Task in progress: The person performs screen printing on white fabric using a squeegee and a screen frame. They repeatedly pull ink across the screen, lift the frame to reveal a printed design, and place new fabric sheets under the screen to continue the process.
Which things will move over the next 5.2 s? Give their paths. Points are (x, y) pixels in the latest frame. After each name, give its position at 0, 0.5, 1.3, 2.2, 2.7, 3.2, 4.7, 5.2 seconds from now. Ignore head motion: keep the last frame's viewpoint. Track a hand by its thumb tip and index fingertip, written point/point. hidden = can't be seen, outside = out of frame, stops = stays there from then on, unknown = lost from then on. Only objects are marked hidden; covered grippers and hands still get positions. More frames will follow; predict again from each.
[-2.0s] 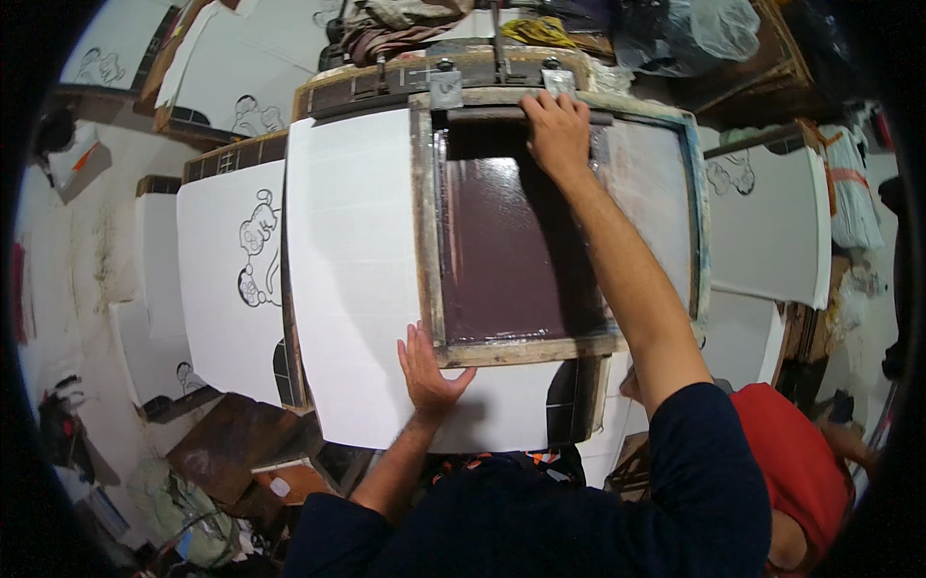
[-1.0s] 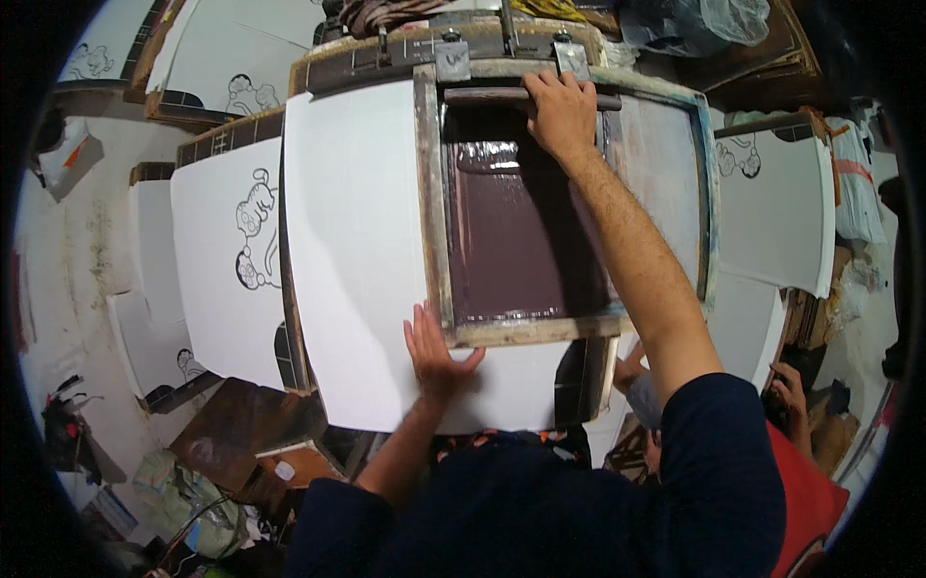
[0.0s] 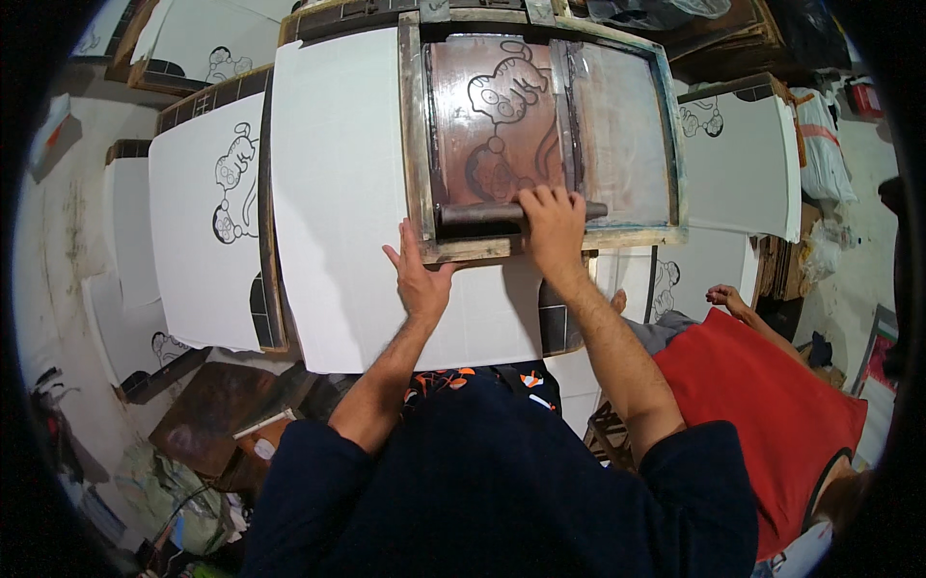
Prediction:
dark ink-stained squeegee: (521, 212) (525, 211) (528, 168) hidden hidden hidden hidden (638, 12)
hinged wooden screen printing frame: (544, 130) (544, 130) (545, 128) outside outside outside hidden (630, 67)
board with printed white fabric: (217, 217) (217, 217) (217, 217) (217, 217) (223, 229) (328, 248) (428, 197) (426, 204)
left hand: (456, 257)/(401, 219) (453, 261)/(401, 220) (451, 268)/(403, 222) (298, 303)/(274, 282) (288, 310)/(275, 270) (481, 331)/(475, 289) (326, 310)/(298, 311) (366, 258)/(388, 191)
right hand: (526, 223)/(519, 194) (534, 221)/(524, 193) (536, 191)/(527, 159) unknown

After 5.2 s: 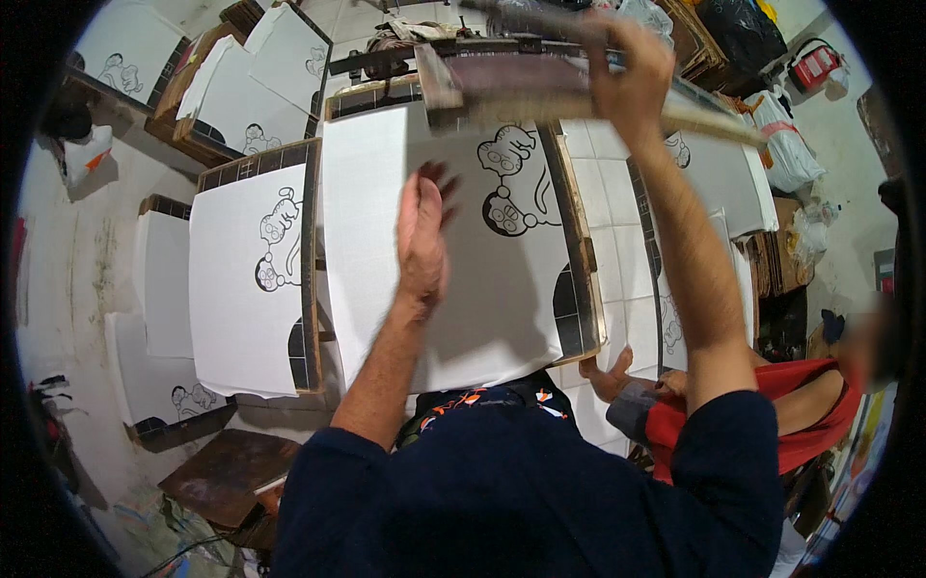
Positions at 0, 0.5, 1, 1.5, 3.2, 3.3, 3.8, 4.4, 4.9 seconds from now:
dark ink-stained squeegee: (557, 23) (525, 184) (495, 111) (530, 251) (528, 202) (539, 226) outside outside hidden
hinged wooden screen printing frame: (586, 87) (541, 181) (536, 181) (536, 181) (538, 177) (541, 176) (581, 65) outside (590, 38)
board with printed white fabric: (255, 275) (255, 275) (255, 275) (255, 275) (255, 275) (255, 275) (255, 275) (261, 277) (327, 325)
left hand: (417, 207)/(427, 176) (462, 287)/(432, 282) (482, 304)/(440, 265) (480, 297)/(441, 259) (477, 296)/(436, 259) (479, 286)/(437, 248) (372, 215)/(339, 195) (320, 362)/(316, 321) (457, 371)/(456, 333)
right hand: (586, 44)/(589, 21) (533, 198)/(524, 173) (501, 123)/(494, 104) (534, 268)/(528, 238) (536, 215)/(526, 190) (544, 240)/(537, 212) (631, 21)/(638, 0) outside outside

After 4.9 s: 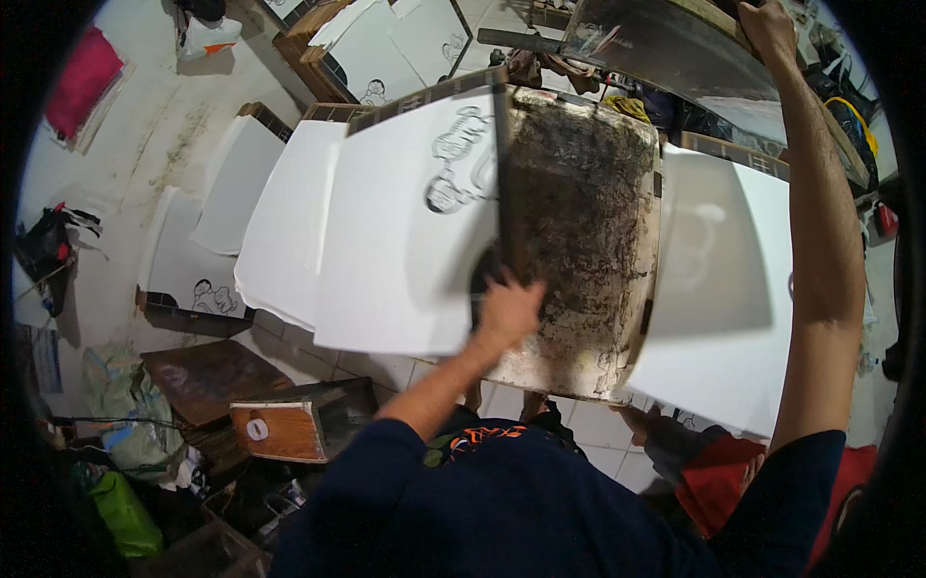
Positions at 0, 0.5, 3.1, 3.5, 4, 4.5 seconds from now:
board with printed white fabric: (412, 224) (489, 278) (529, 234) (538, 225) (534, 231) (532, 232)
left hand: (523, 311)/(535, 273) (373, 334)/(356, 336) (599, 142)/(586, 113) (651, 239)/(648, 205) (646, 289)/(653, 258) (615, 172)/(604, 140)

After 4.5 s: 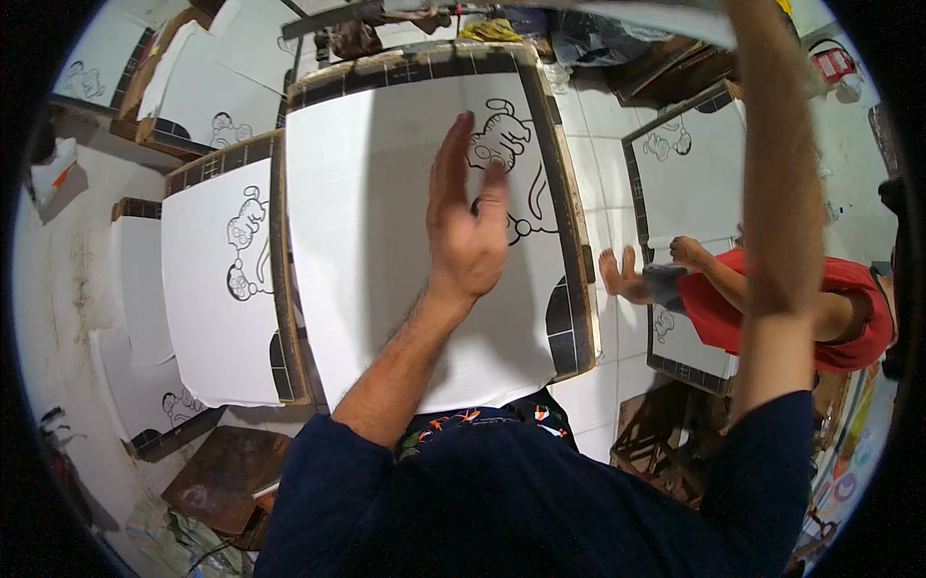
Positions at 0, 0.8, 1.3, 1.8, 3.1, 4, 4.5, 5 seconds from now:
dark ink-stained squeegee: hidden (497, 112) (501, 149) (523, 262) (516, 192) outside hidden hidden
hinged wooden screen printing frame: hidden (531, 176) (531, 176) (531, 176) (529, 172) outside hidden hidden
board with printed white fabric: (231, 275) (231, 275) (231, 275) (231, 275) (231, 275) (231, 275) (234, 286) (369, 289)
left hand: (501, 178)/(473, 124) (477, 315)/(425, 279) (472, 312)/(422, 275) (470, 301)/(420, 266) (464, 311)/(416, 273) (315, 367)/(292, 350) (305, 339)/(299, 301) (452, 361)/(430, 337)

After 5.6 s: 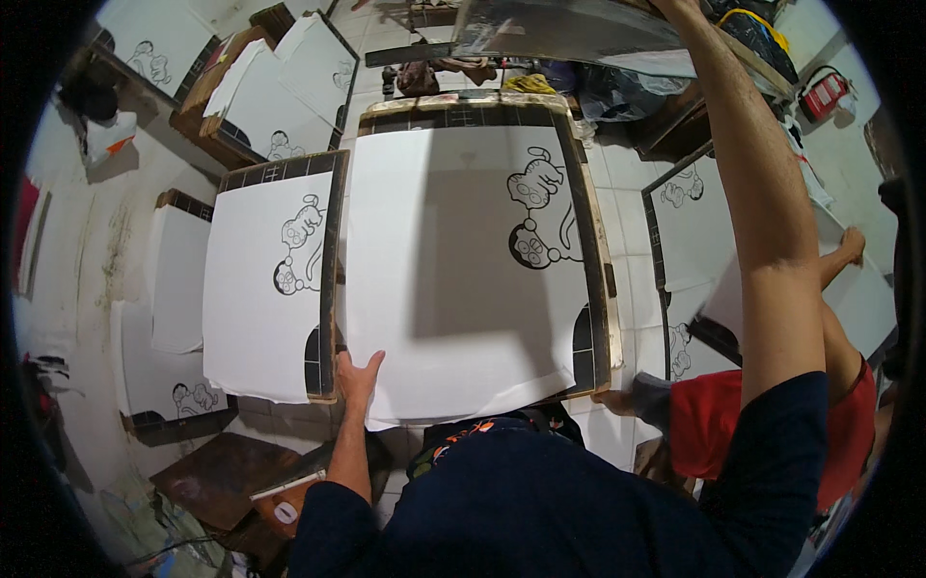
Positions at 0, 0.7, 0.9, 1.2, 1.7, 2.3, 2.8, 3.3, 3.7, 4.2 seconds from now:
dark ink-stained squeegee: hidden hidden outside (591, 169) (544, 186) (539, 197) (551, 278) (553, 264) (530, 138) (558, 244)
hinged wooden screen printing frame: (615, 35) (610, 21) (622, 55) (597, 159) (563, 209) stops
left hand: (381, 354)/(353, 356) (387, 348)/(352, 350) (390, 329)/(350, 329) (470, 235)/(500, 221) (506, 321)/(459, 289) (502, 325)/(464, 285) (499, 313)/(461, 275) (501, 313)/(460, 273) (496, 323)/(458, 284) (501, 316)/(459, 277)
right hand: outside outside outside (616, 183)/(609, 159) (550, 202)/(544, 176) (541, 209)/(538, 189) (554, 295)/(551, 268) (560, 269)/(552, 249) (535, 152)/(527, 131) (564, 255)/(554, 232)

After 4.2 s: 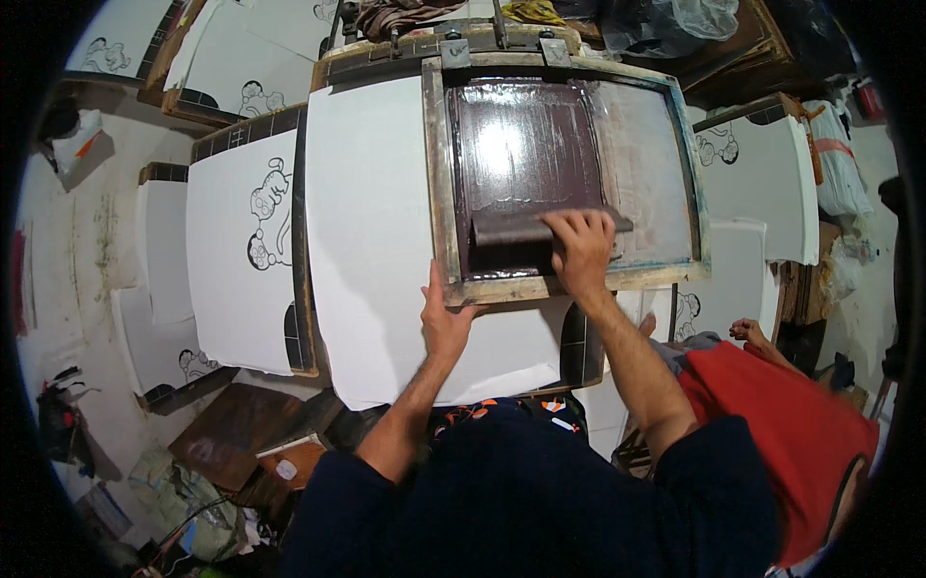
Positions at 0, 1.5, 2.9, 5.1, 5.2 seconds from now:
dark ink-stained squeegee: (551, 227) hidden hidden (579, 217) (578, 238)
hinged wooden screen printing frame: (566, 178) outside outside (599, 151) (595, 166)
board with printed white fabric: (250, 243) (266, 242) (434, 242) (447, 284) (447, 284)
left hand: (479, 303)/(431, 259) (297, 351)/(281, 348) (481, 402)/(482, 388) (405, 267)/(457, 234) (414, 257)/(464, 237)

